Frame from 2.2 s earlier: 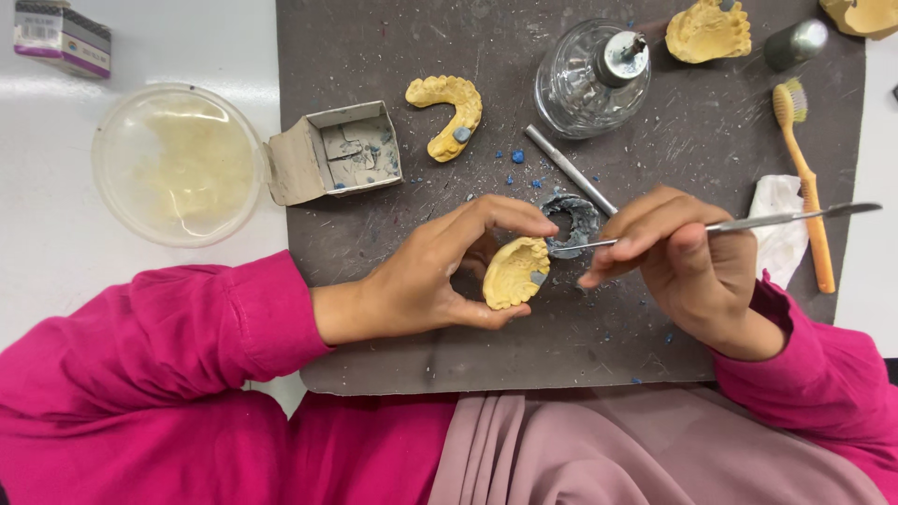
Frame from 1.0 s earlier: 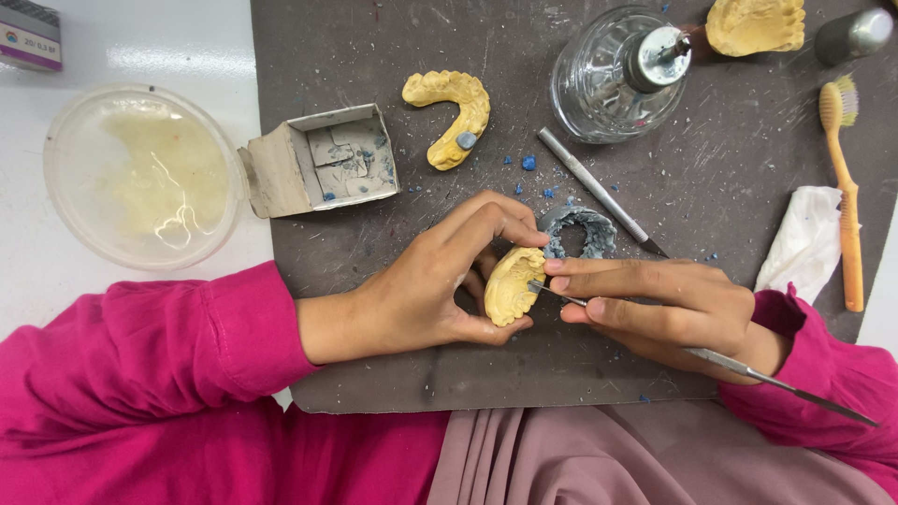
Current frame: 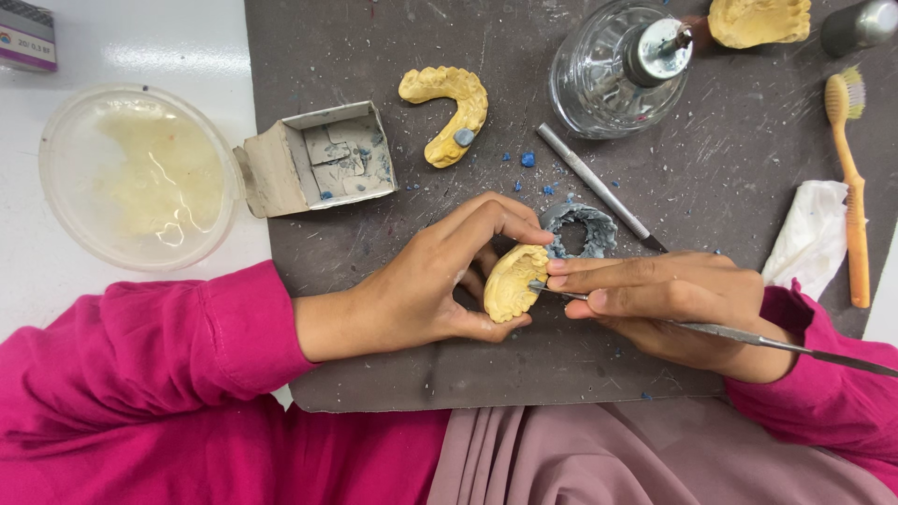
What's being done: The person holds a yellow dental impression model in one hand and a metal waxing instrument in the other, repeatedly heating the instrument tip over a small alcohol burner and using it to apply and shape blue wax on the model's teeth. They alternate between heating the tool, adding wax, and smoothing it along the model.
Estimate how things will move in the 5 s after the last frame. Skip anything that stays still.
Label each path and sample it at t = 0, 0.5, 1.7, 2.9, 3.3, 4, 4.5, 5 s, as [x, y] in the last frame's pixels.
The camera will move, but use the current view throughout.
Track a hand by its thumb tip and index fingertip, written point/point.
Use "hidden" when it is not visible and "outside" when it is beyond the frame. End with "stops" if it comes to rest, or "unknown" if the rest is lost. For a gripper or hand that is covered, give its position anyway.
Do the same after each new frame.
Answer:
double-ended metal waxing instrument: [718, 331] [724, 328] [724, 331] [718, 353] [718, 353] [724, 343] [726, 350] [720, 366]
right hand: [576, 312]/[597, 291] [578, 316]/[599, 293] [580, 315]/[595, 297] [578, 314]/[591, 299] [587, 311]/[592, 296] [598, 303]/[600, 301] [593, 313]/[619, 308] [586, 316]/[614, 309]

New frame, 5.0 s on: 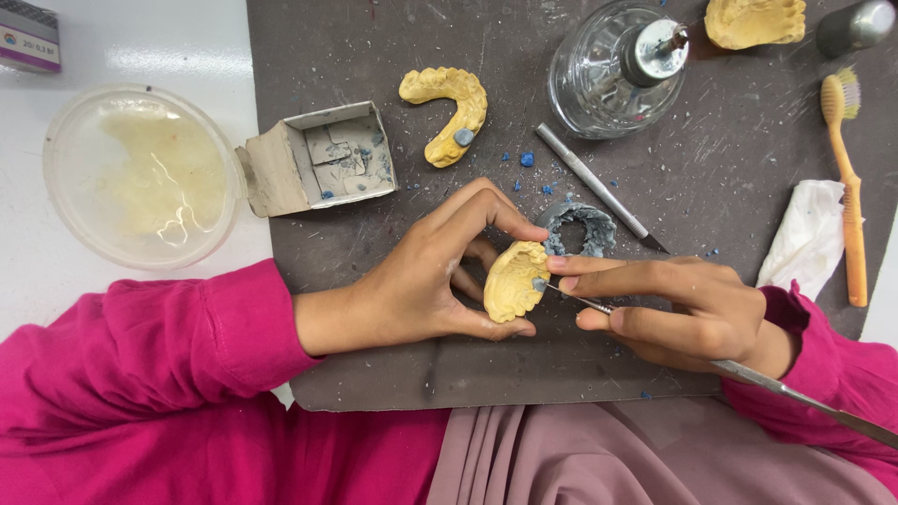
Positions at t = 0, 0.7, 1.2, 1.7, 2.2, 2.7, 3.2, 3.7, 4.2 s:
double-ended metal waxing instrument: [718, 363] [723, 324] [726, 321] [727, 320] [723, 323] [720, 335] [720, 334] stops

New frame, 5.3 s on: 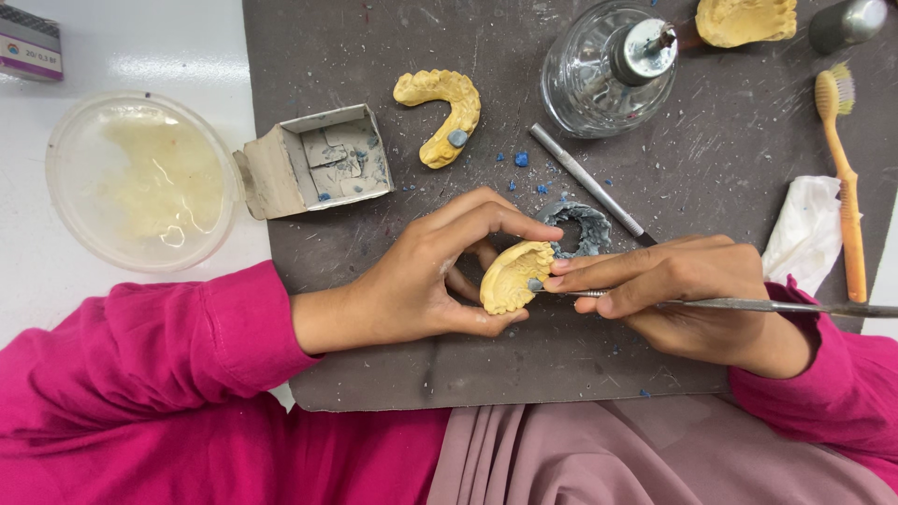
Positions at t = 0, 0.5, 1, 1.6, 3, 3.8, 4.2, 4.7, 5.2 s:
double-ended metal waxing instrument: [723, 303] [726, 297] [724, 316] [722, 320] [721, 327] [713, 367] [713, 367] [711, 372] [714, 353]
right hand: [585, 309]/[616, 298] [594, 309]/[619, 298] [585, 310]/[613, 298] [586, 308]/[605, 297] [585, 311]/[598, 298] [601, 313]/[592, 305] [590, 308]/[591, 303] [581, 307]/[586, 302] [593, 305]/[597, 301]

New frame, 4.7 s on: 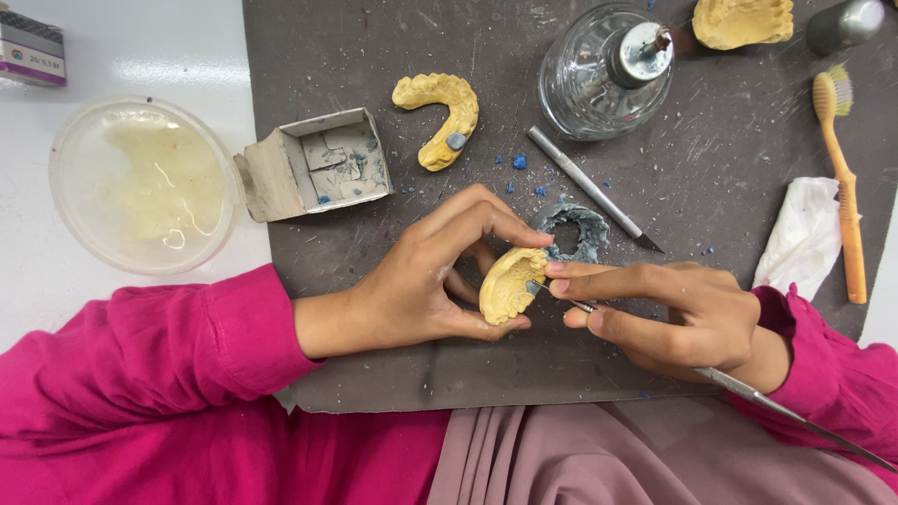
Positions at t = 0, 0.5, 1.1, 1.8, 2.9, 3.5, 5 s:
double-ended metal waxing instrument: [710, 373] [713, 354] [726, 343] [740, 312] [746, 351] [740, 348] [800, 114]
left hand: [527, 323]/[548, 238] [523, 316]/[543, 230] [525, 313]/[541, 224] [527, 319]/[541, 219] [526, 335]/[572, 274] [524, 328]/[565, 275] [514, 318]/[559, 252]
right hand: [581, 308]/[585, 303] [592, 306]/[596, 302] [602, 299]/[621, 293] [610, 299]/[638, 280] [612, 326]/[658, 315] [606, 323]/[643, 319] outside/[815, 171]

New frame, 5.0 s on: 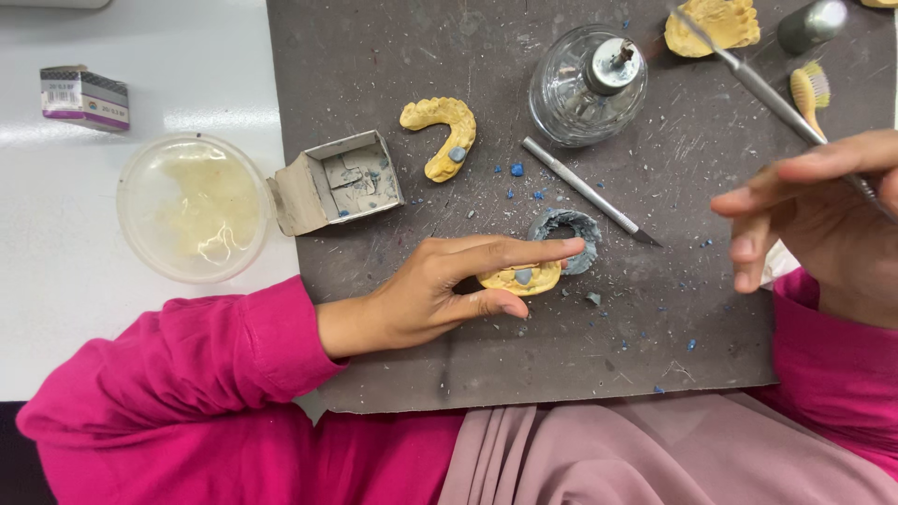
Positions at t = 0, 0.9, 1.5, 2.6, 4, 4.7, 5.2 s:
yellow dental model with blue wax tooth: [521, 276] [516, 279] [516, 251] [504, 235] [517, 288] [515, 281] [515, 278]
double-ended metal waxing instrument: [786, 109] [834, 55] [789, 63] [779, 69] [677, 139] [692, 123] [762, 66]
left hand: [522, 316]/[561, 251] [517, 325]/[553, 252] [511, 278]/[531, 242] [511, 275]/[523, 243] [513, 324]/[533, 284] [514, 317]/[531, 278] [514, 312]/[529, 272]
right hand: [896, 183]/[807, 162] [883, 127]/[816, 126] [855, 113]/[793, 113] [852, 110]/[793, 109] [700, 119]/[672, 135] [745, 85]/[711, 131] [845, 85]/[791, 98]

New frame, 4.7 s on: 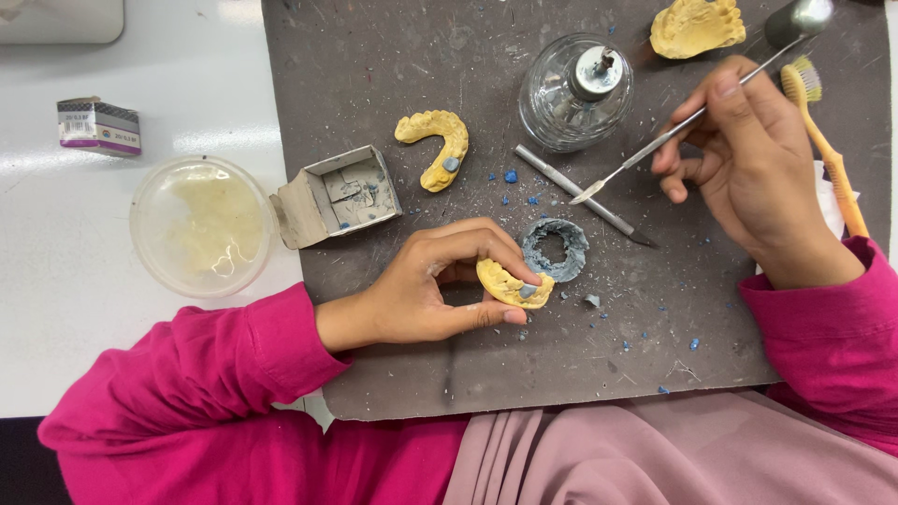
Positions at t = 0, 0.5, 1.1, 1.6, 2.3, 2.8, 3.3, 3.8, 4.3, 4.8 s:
double-ended metal waxing instrument: [688, 122] [756, 62] [711, 234] [700, 246] [698, 244] [695, 243] [700, 238] stops
left hand: [515, 320]/[530, 281] [515, 316]/[529, 276] [516, 307]/[526, 272] [516, 313]/[524, 276] [515, 307]/[522, 275] [514, 306]/[523, 274] [519, 306]/[519, 267] stops
right hand: [737, 82]/[707, 129] [841, 77]/[787, 92] [793, 220]/[736, 209] [758, 253]/[713, 233] [756, 249]/[710, 231] [750, 252]/[706, 231] [760, 244]/[710, 227] [748, 242]/[707, 223] [752, 238]/[709, 221] [752, 233]/[710, 219]

